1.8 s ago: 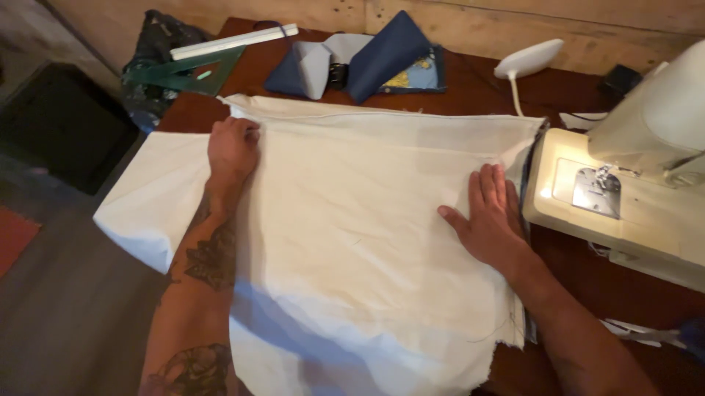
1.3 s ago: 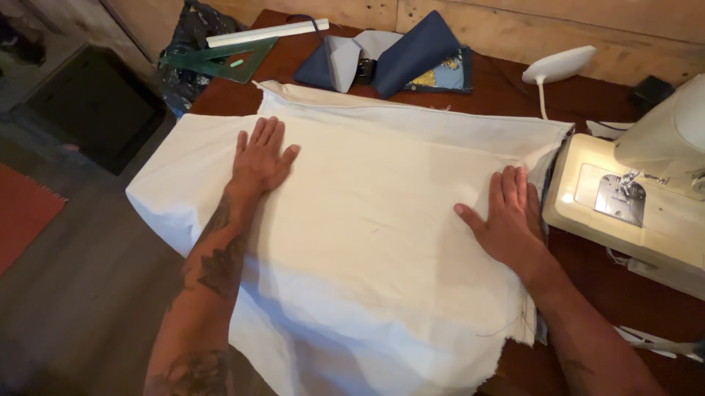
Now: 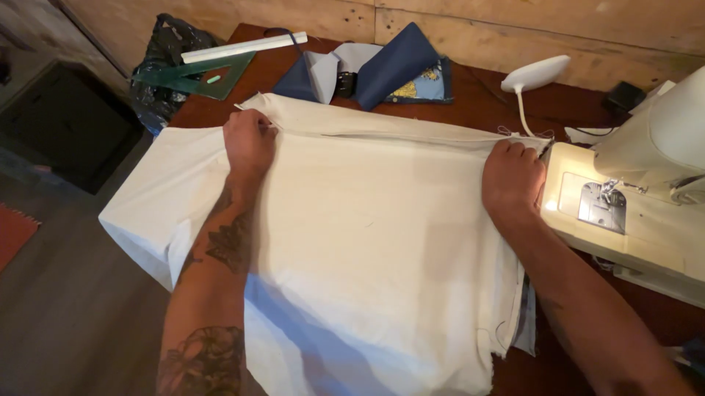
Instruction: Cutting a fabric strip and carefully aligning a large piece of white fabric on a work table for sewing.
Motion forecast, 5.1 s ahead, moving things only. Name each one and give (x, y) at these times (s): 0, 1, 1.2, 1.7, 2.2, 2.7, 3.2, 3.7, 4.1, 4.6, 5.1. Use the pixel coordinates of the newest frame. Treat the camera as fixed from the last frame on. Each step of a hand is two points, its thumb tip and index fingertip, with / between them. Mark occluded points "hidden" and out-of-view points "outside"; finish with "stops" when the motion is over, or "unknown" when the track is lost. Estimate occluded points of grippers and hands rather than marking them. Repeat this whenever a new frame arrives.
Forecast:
large loose white fabric: (347, 242) (343, 245) (344, 247) (343, 250) (345, 257) (343, 260) (349, 252) (348, 250) (348, 244) (351, 246) (351, 250)
left hand: (274, 129)/(266, 123) (276, 188)/(254, 166) (279, 206)/(251, 180) (283, 204)/(252, 176) (284, 211)/(252, 182) (259, 178)/(251, 164) (264, 146)/(262, 139) (263, 140)/(260, 136) (273, 137)/(266, 133) (277, 140)/(264, 134) (284, 150)/(275, 143)
right hand: (501, 151)/(505, 155) (450, 262)/(472, 228) (449, 287)/(477, 239) (450, 291)/(487, 239) (461, 285)/(494, 245) (473, 280)/(497, 247) (478, 244)/(496, 237) (486, 174)/(496, 156) (497, 136)/(501, 146) (478, 167)/(489, 167) (445, 194)/(479, 166)

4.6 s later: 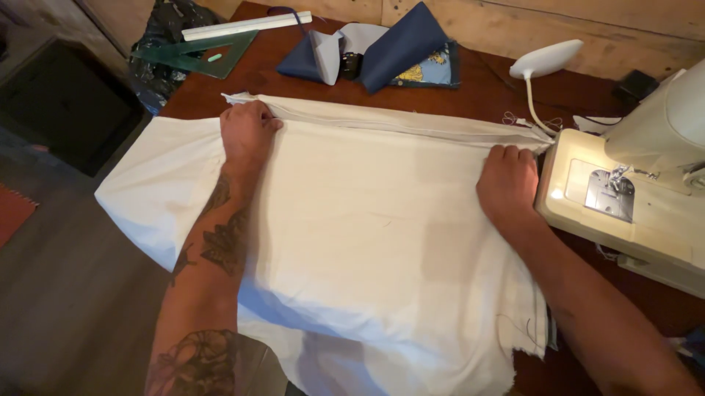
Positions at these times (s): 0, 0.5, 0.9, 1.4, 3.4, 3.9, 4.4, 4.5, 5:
large loose white fabric: (352, 236) (352, 240) (354, 240) (345, 244) (335, 240) (330, 238) (331, 236) (333, 240) (338, 250)
left hand: (279, 125)/(267, 119) (287, 135)/(277, 128) (302, 150)/(278, 126) (303, 149)/(278, 124) (293, 150)/(270, 123) (299, 152)/(275, 125) (271, 176)/(239, 142) (233, 192)/(194, 171) (195, 250)/(178, 247)
right hand: (486, 158)/(497, 158) (452, 185)/(488, 156) stops

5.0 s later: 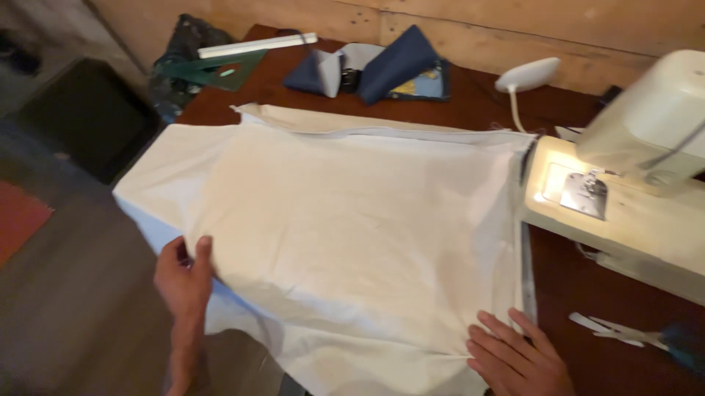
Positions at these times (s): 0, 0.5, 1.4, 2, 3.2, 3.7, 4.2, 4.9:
large loose white fabric: (336, 247) (348, 253) (349, 255) (351, 250) stops
left hand: (203, 241)/(188, 239) (195, 237)/(188, 243) (192, 232)/(187, 237) (295, 157)/(279, 139) stops
right hand: (467, 358)/(469, 349) (469, 364)/(471, 355) (448, 370)/(456, 361) (441, 205)/(467, 177) stops

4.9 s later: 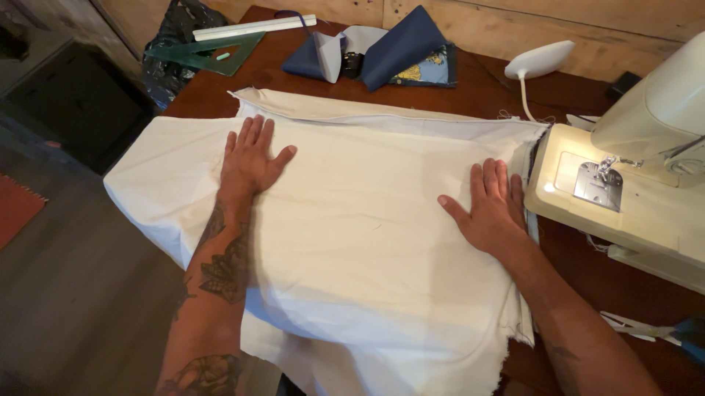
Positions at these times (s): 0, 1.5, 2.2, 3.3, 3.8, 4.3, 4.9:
large loose white fabric: (347, 242) (344, 241) (342, 272) hidden hidden hidden hidden
white sewn fabric panel with blue backing: (386, 117) (386, 117) (386, 117) (386, 117) (386, 117) (386, 117) (359, 216)
left hand: (295, 145)/(271, 123) (295, 146)/(272, 123) (282, 185)/(271, 157) unknown
right hand: (442, 197)/(474, 168) (444, 195)/(472, 169) (419, 241)/(409, 235) (463, 305)/(456, 285) (463, 307)/(453, 292) (523, 305)/(523, 285) (516, 313)/(518, 323)

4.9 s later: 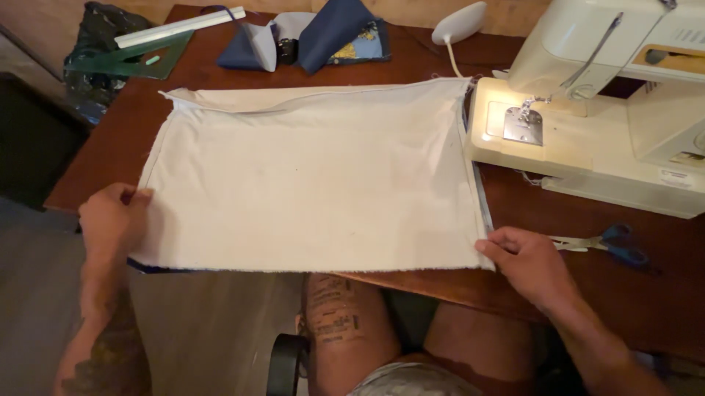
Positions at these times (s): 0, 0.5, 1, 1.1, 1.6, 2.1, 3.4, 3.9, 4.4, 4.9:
white sewn fabric panel with blue backing: (319, 181) (309, 192) (318, 188) (322, 190) (322, 186) (291, 143) (288, 155) (315, 163) (328, 189) (343, 197)
left hand: (145, 189)/(141, 195) (137, 243)/(139, 252) (138, 189)/(123, 178) (141, 171)/(124, 147) (126, 125)/(123, 125) (33, 53)/(43, 65) (112, 243)/(103, 231) (128, 266)/(132, 265) (114, 250)/(122, 244) (163, 118)/(149, 125)
right hand: (477, 242)/(481, 252) (485, 218)/(487, 211) (419, 169)/(427, 146) (386, 145)/(390, 124) (374, 81)/(375, 75) (417, 11)/(411, 3) (444, 188)/(443, 176) (492, 208)/(481, 203) (497, 205)/(498, 204) (423, 101)/(453, 87)

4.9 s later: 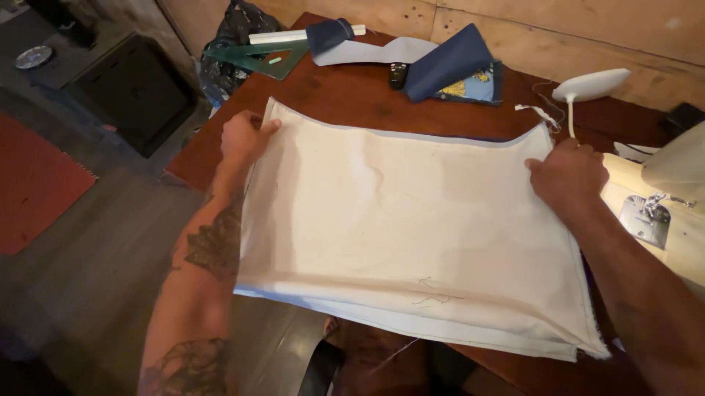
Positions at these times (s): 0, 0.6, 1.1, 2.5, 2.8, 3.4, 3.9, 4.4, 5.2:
white sewn fabric panel with blue backing: (413, 231) (404, 222) (407, 233) (381, 225) (381, 228) (382, 224) (359, 208) (326, 201) (324, 196)
left hand: (276, 122)/(262, 124) (243, 119)/(245, 136) (246, 146)/(238, 149) (427, 312)/(443, 297) (414, 318)/(432, 310) (419, 325)/(432, 306) (349, 285)/(386, 277) (316, 279)/(341, 269) (419, 307)/(418, 307)
right hand: (527, 161)/(564, 154) (555, 146)/(560, 152) (526, 168)/(530, 159) (562, 334)/(571, 305) (574, 338)/(569, 335) (542, 336)/(542, 310) (513, 345)/(523, 324) (570, 349)/(545, 337) (553, 339)/(538, 329)

